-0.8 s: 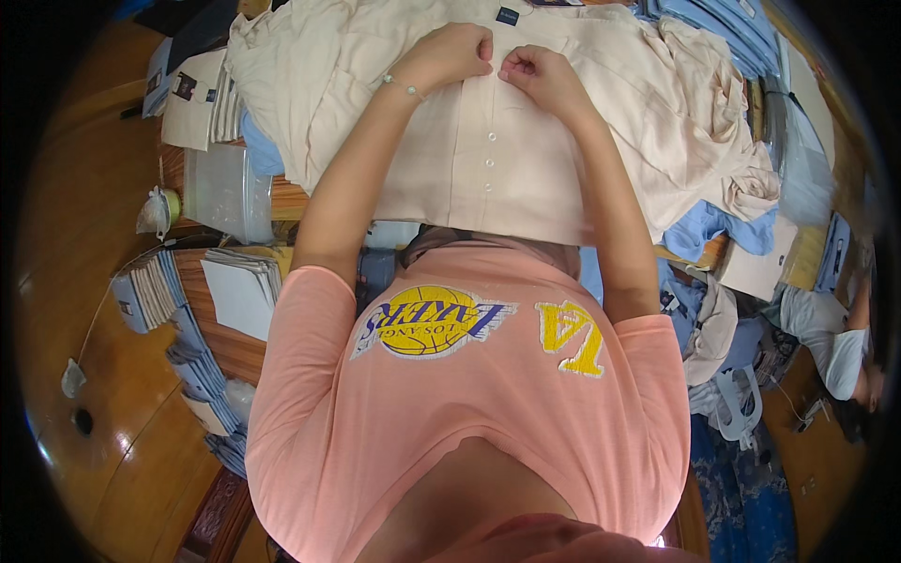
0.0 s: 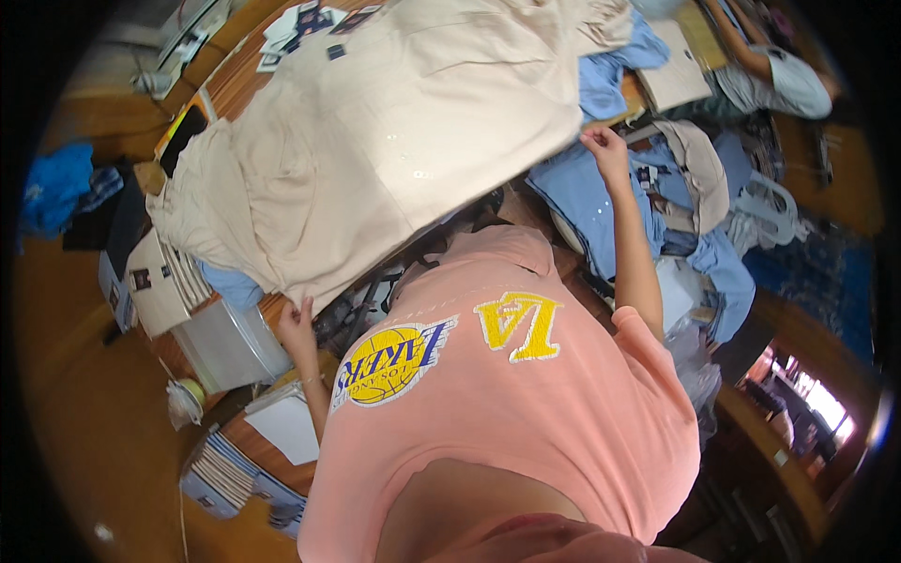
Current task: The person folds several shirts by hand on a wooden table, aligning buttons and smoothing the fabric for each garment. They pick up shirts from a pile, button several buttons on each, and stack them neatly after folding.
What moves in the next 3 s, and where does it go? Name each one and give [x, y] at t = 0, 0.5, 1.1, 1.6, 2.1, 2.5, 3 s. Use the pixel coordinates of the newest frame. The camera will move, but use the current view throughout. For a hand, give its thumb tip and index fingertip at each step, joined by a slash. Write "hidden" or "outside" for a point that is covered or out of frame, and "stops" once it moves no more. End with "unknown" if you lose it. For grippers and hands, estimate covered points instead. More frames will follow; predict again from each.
cream button-up shirt: [387, 141] [431, 138] [646, 203] [583, 198] stops
left hand: [304, 300]/[300, 309] [91, 352]/[99, 278] [684, 122]/[677, 125] [531, 180]/[518, 171] [478, 250]/[470, 244] [379, 214]/[381, 203] [307, 98]/[300, 87]
right hand: [582, 137]/[583, 133] [696, 146]/[700, 141] [754, 314]/[754, 314] [627, 313]/[629, 311] [589, 251]/[588, 249] [516, 140]/[517, 138] [337, 81]/[332, 77]

